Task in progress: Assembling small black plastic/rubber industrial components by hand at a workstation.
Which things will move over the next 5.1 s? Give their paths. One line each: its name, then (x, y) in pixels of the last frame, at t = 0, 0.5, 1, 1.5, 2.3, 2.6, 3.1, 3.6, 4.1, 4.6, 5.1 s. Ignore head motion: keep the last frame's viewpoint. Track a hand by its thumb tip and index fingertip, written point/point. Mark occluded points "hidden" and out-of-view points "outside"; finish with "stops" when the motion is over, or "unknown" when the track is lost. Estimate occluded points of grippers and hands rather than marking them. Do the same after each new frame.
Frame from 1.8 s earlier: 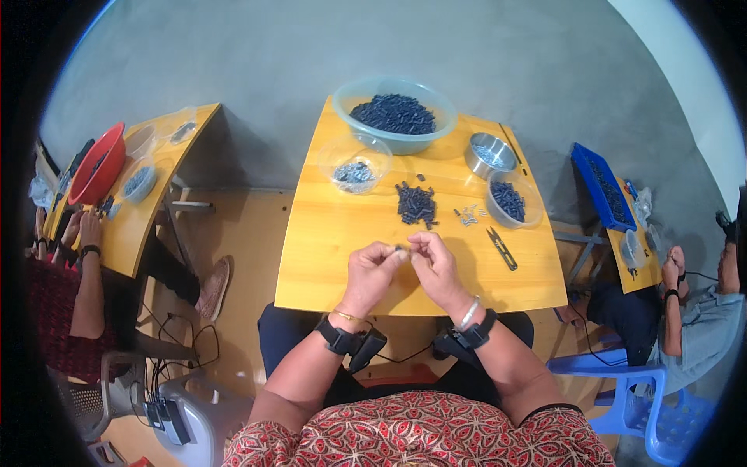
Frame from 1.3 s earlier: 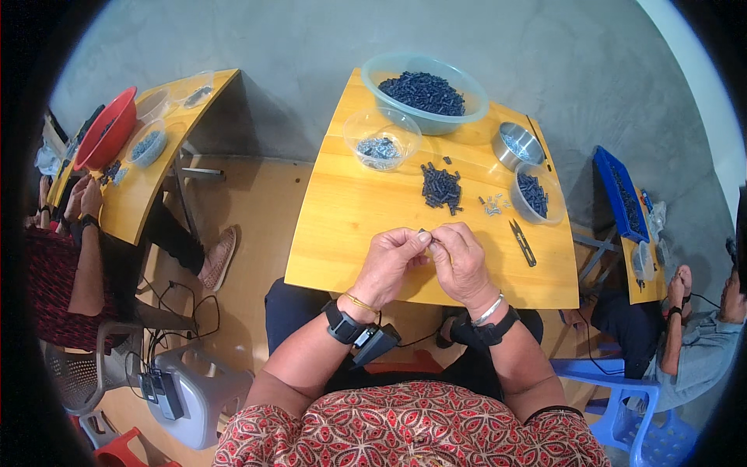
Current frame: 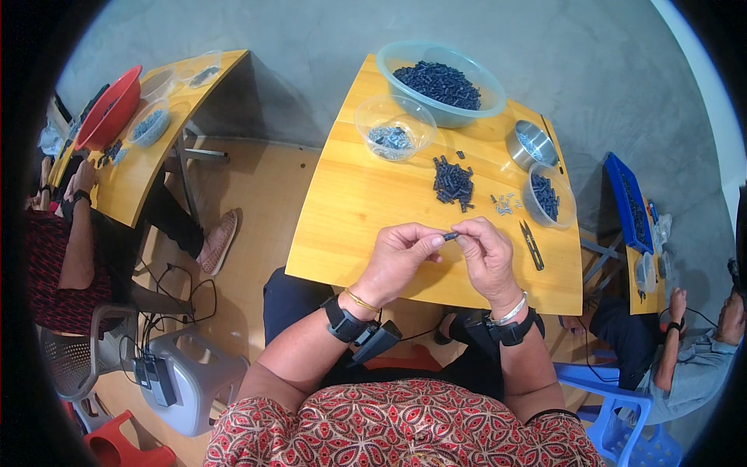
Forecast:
left hand: (437, 242)/(442, 243) (444, 251)/(449, 251) (425, 232)/(433, 232) (420, 232)/(429, 231) (426, 234)/(432, 231) (426, 235)/(432, 234) (428, 236)/(434, 233) (430, 239)/(435, 239) (431, 247)/(429, 247) (430, 245)/(429, 245) (427, 240)/(432, 238)
right hand: (459, 239)/(458, 233) (479, 242)/(477, 235) (513, 194)/(514, 191) (473, 205)/(476, 204) (455, 223)/(459, 220) (464, 218)/(469, 210) (467, 222)/(468, 218) (440, 251)/(437, 241) (495, 233)/(498, 230) (513, 219)/(514, 217) (509, 212)/(511, 208)

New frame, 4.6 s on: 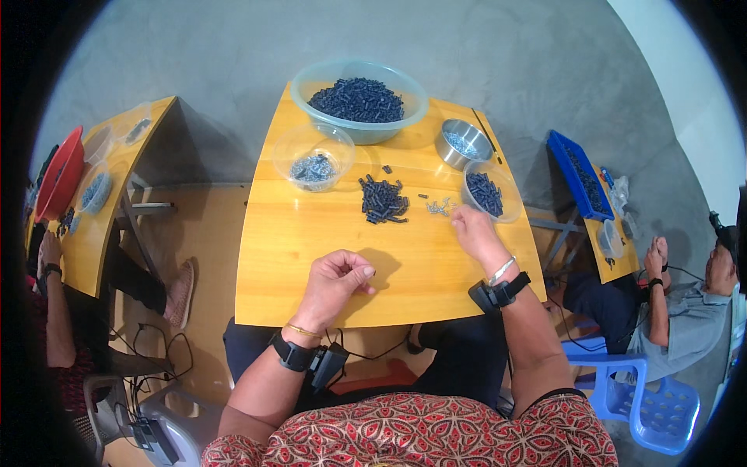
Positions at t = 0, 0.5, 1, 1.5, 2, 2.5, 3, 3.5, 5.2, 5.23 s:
small silver metal insert: hidden hidden hidden hidden (440, 227) (403, 255) (382, 260) (377, 266) hidden hidden
left hand: (367, 271)/(368, 270) (363, 266)/(368, 263) (366, 267)/(372, 263) (364, 265)/(371, 262) (365, 266)/(373, 261) (360, 261)/(371, 260) (358, 258)/(371, 263) (365, 264)/(375, 263) (358, 261)/(368, 259) (358, 261)/(368, 259)
right hand: (455, 223)/(456, 220) (450, 216)/(451, 212) (446, 221)/(450, 218) (447, 217)/(448, 215) (436, 229)/(430, 221) (408, 254)/(405, 248) (388, 262)/(385, 257) (391, 268)/(383, 265) (412, 241)/(409, 234) (413, 237)/(411, 230)

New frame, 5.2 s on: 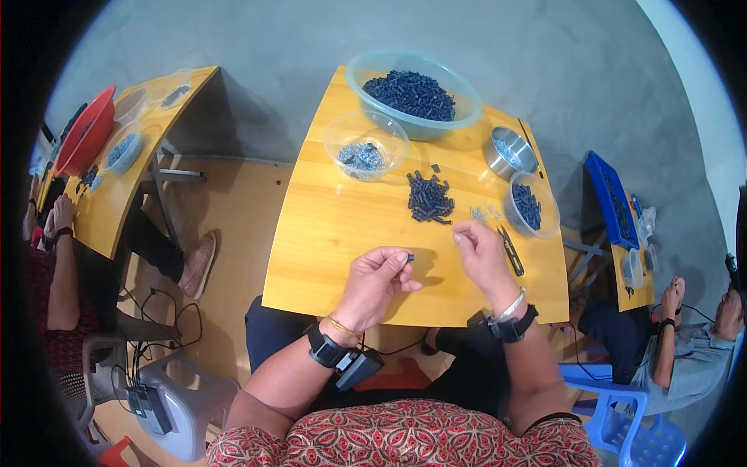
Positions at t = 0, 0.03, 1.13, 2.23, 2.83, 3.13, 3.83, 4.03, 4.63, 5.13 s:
black plastic connector housing: (410, 257) (410, 257) (408, 258) (412, 273) (410, 262) (414, 264) hidden hidden hidden hidden
left hand: (399, 257)/(409, 257) (399, 257)/(409, 257) (394, 252)/(407, 255) (404, 261)/(411, 270) (401, 256)/(406, 260) (405, 262)/(411, 259) (413, 279)/(413, 278) (412, 282)/(410, 279) (407, 283)/(403, 286) (405, 283)/(402, 287)
right hand: (453, 244)/(451, 237) (454, 240)/(453, 233) (423, 271)/(430, 265) (425, 286)/(429, 285) (422, 273)/(424, 267) (420, 274)/(422, 270) (428, 280)/(428, 279) (421, 245)/(419, 244) (414, 237)/(407, 230) (410, 245)/(409, 250)

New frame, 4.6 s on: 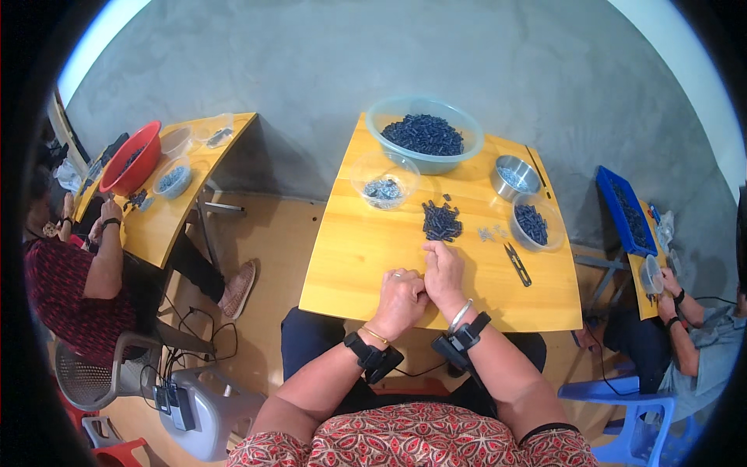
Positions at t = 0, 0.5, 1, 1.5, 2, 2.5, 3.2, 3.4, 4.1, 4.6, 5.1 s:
black plastic connector housing: hidden hidden hidden (453, 293) (454, 310) (448, 311) hidden hidden hidden hidden hidden
black plastic connector cap: hidden hidden hidden (460, 295) (463, 309) (455, 310) hidden hidden hidden hidden hidden
left hand: (424, 294)/(421, 296) (423, 295)/(421, 298) (428, 284)/(422, 288) (440, 293)/(442, 302) (443, 317)/(449, 314) (440, 315)/(444, 313) (414, 286)/(420, 285) (413, 289)/(420, 286) (415, 289)/(422, 285) (413, 292)/(416, 289) (412, 290)/(415, 288)
right hand: (430, 255)/(424, 250) (428, 263)/(426, 267) (440, 262)/(438, 257) (461, 304)/(463, 299) (467, 313)/(463, 308) (463, 314)/(462, 306) (476, 242)/(477, 236) (456, 241)/(456, 237) (424, 291)/(426, 288) (491, 247)/(490, 241) (485, 248)/(486, 247)

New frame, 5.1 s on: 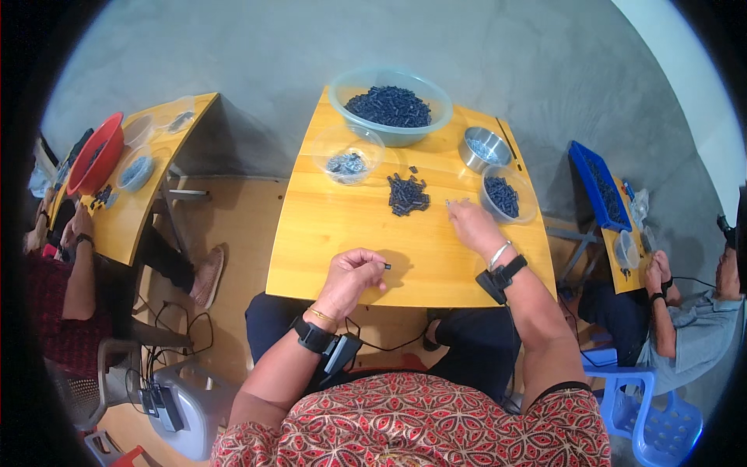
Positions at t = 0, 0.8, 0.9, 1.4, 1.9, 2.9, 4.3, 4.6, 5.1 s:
black plastic connector housing: (386, 266) (389, 281) (392, 283) (395, 287) (394, 277) (402, 286) (393, 264) (386, 263) (383, 261)
left hand: (379, 267)/(382, 265) (374, 276)/(385, 285) (375, 277)/(387, 286) (383, 280)/(393, 283) (385, 282)/(396, 274) (393, 291)/(398, 286) (384, 271)/(390, 267) (377, 268)/(385, 264) (374, 265)/(382, 262)
right hand: (454, 221)/(454, 219) (416, 297)/(418, 291) (416, 298)/(417, 292) (404, 293)/(408, 287) (413, 290)/(416, 285) (417, 295)/(416, 293) (436, 227)/(434, 226) (424, 217)/(425, 214) (416, 221)/(418, 218)

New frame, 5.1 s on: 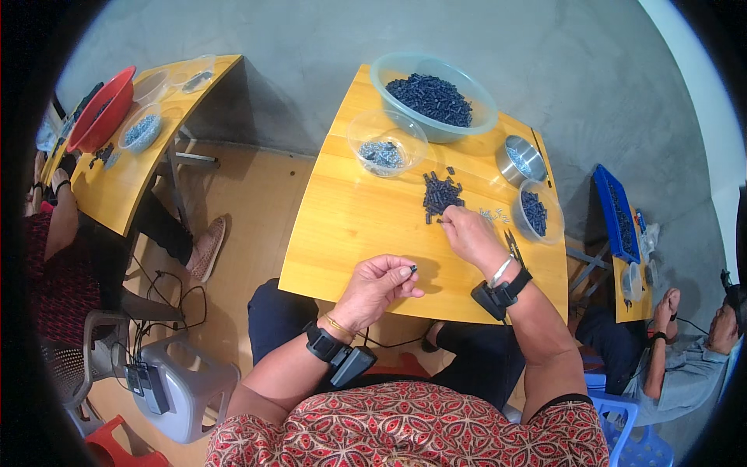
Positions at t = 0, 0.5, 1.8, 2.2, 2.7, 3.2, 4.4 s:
black plastic connector housing: (413, 269) (395, 252) (419, 273) (440, 313) stops
black plastic connector cap: hidden hidden (466, 295) (463, 322) (461, 321) (460, 321) (452, 313)
short black plastic sleeve: (428, 218) (413, 217) (418, 203) stops
left hand: (403, 272)/(412, 269) (388, 256)/(397, 242) (407, 278)/(420, 270) (428, 317)/(442, 308) (434, 321)/(446, 309) stops
right hand: (447, 226)/(449, 224) (452, 224)/(454, 220) (473, 300)/(473, 295) (473, 326)/(471, 319) (469, 325)/(467, 318) (468, 324)/(466, 317) (457, 318)/(455, 310)

